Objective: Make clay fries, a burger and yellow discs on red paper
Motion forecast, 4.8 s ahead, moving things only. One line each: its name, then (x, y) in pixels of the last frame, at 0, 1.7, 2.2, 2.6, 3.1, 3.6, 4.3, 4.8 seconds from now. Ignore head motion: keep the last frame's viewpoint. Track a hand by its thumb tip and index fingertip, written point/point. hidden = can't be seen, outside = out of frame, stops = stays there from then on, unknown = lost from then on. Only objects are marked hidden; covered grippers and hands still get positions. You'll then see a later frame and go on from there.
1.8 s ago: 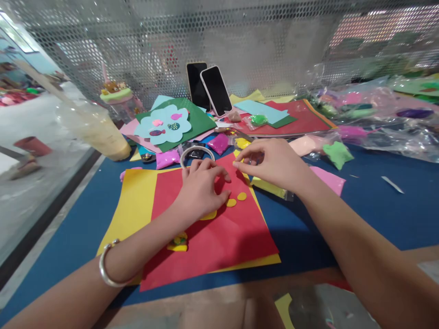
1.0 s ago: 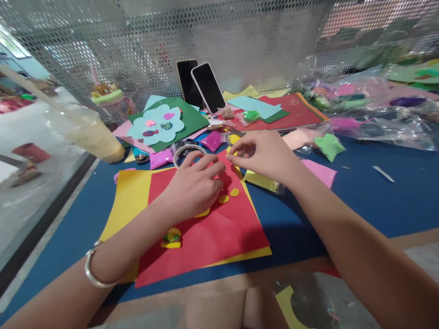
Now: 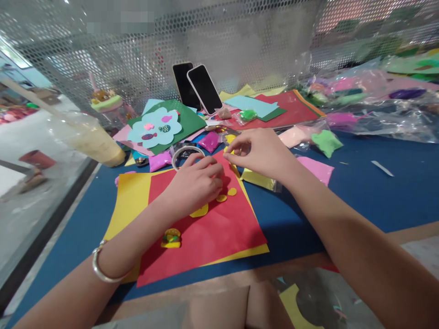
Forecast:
small yellow clay disc: (227, 150) (215, 188) stops
right hand: (229, 156)/(227, 157) (220, 189)/(226, 191) (230, 183)/(223, 188) (232, 186)/(223, 190) (236, 185)/(225, 191) (233, 188)/(224, 195) (221, 203)/(219, 205) (217, 167)/(211, 162)

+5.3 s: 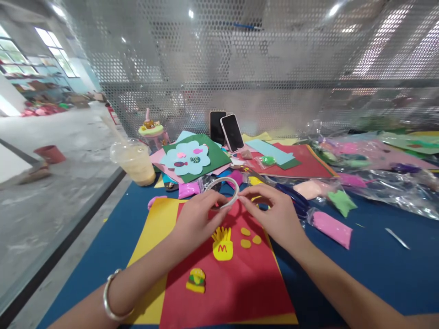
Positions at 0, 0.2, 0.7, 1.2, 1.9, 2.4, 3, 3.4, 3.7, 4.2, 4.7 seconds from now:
white tape roll: (222, 192) (218, 191) (215, 188) (213, 182) (213, 184) (215, 182) (213, 179) (208, 182) (208, 192) (219, 194) (219, 194)
blue-handled scissors: (283, 190) (283, 190) (277, 192) (285, 183) (262, 198) (262, 199) (262, 198) (265, 194) (267, 195) (270, 195) (271, 197)
left hand: (229, 207)/(227, 208) (225, 206)/(222, 211) (221, 199)/(217, 204) (219, 191)/(215, 196) (221, 194)/(218, 199) (221, 194)/(217, 200) (219, 194)/(216, 199) (214, 194)/(213, 199) (209, 192)/(210, 188) (227, 186)/(233, 186) (234, 188)/(236, 186)
right hand: (243, 198)/(240, 198) (242, 203)/(237, 203) (281, 198)/(278, 188) (281, 195)/(288, 177) (265, 212)/(262, 188) (264, 211)/(264, 191) (268, 207)/(262, 193) (267, 202)/(269, 187) (268, 200)/(271, 186) (268, 205)/(272, 184) (270, 204)/(274, 186)

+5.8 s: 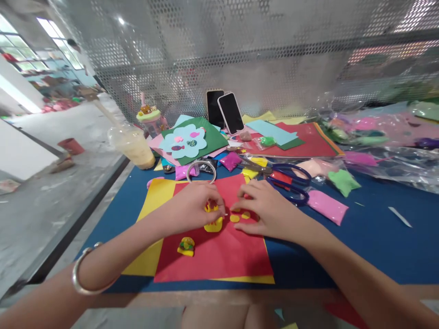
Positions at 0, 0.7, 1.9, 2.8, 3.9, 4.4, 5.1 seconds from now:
left hand: (221, 213)/(222, 218) (230, 217)/(233, 223) (229, 209)/(233, 210) (239, 210)/(234, 212) (235, 213)/(233, 217) stops
right hand: (234, 227)/(236, 216) (253, 196)/(252, 194) (253, 198)/(252, 195) (256, 194)/(255, 192) (256, 194)/(258, 193) stops

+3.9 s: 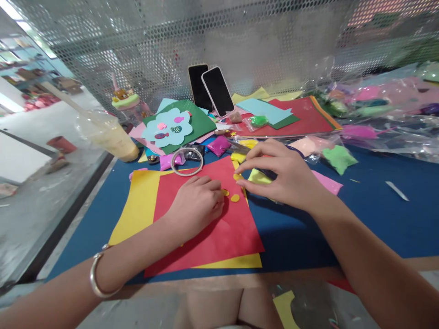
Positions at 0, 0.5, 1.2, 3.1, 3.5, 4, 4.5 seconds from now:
small yellow clay disc: (237, 177) (238, 177) (238, 178) (223, 193) stops
right hand: (239, 179)/(241, 178) (239, 180)/(242, 180) (239, 180)/(240, 180) (233, 221)/(220, 205) (234, 221)/(224, 211) (233, 220)/(223, 208) (243, 199)/(236, 195)

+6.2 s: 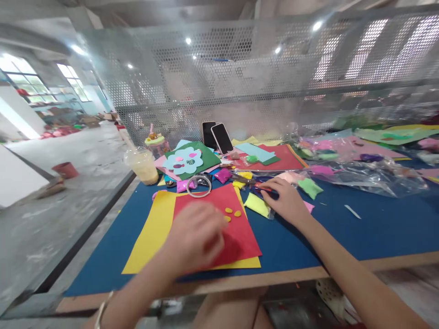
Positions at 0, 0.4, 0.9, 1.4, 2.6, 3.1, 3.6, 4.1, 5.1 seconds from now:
white tape roll: (199, 186) (204, 184) (210, 189) (202, 182) (199, 174) (200, 176) (199, 176) (196, 172) (185, 173)
blue-handled scissors: (258, 185) (258, 185) (258, 185) (257, 186) (231, 187) (233, 190) (234, 192) (236, 191) (247, 180)
left hand: (211, 212)/(216, 212) (204, 192)/(202, 196) (211, 190)/(208, 194) (203, 183)/(200, 188) (196, 182)/(197, 183) (199, 183)/(199, 185) (199, 184)/(200, 185) (200, 185)/(200, 185) (192, 180)/(193, 186)
right hand: (263, 191)/(257, 190) (218, 190)/(214, 187) (218, 187)/(215, 185) (266, 193)/(258, 183) (229, 210)/(227, 183) (230, 205)/(229, 186) (234, 200)/(230, 185) (243, 198)/(233, 186) (251, 187)/(251, 176)

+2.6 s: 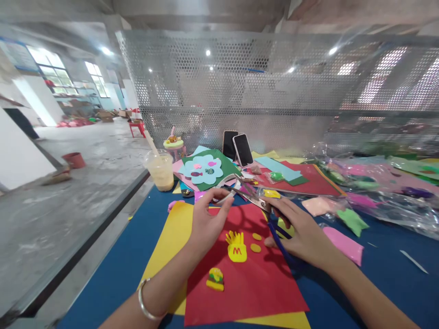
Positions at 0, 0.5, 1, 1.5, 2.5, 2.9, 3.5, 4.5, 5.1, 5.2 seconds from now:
white tape roll: (228, 187) (229, 189) (229, 189) (226, 183) (209, 182) (222, 185) (239, 195) (240, 199) (211, 198) (216, 201)
blue-handled scissors: (266, 208) (269, 213) (269, 214) (270, 212) (281, 200) (282, 202) (295, 200) stops
left hand: (231, 198)/(230, 199) (233, 200)/(233, 202) (234, 200)/(233, 202) (234, 202)/(234, 202) (219, 193)/(218, 200) (227, 193)/(227, 198) (242, 206)/(241, 208) (245, 209)/(243, 215) (247, 219)/(246, 214) (263, 235)/(260, 232)
right hand: (264, 236)/(261, 202) (266, 231)/(264, 206) (271, 225)/(265, 206) (279, 223)/(268, 207) (288, 211)/(288, 197) (291, 211)/(287, 198) (268, 201)/(261, 199) (264, 197)/(258, 200) (288, 228)/(287, 234) (289, 230)/(287, 234)

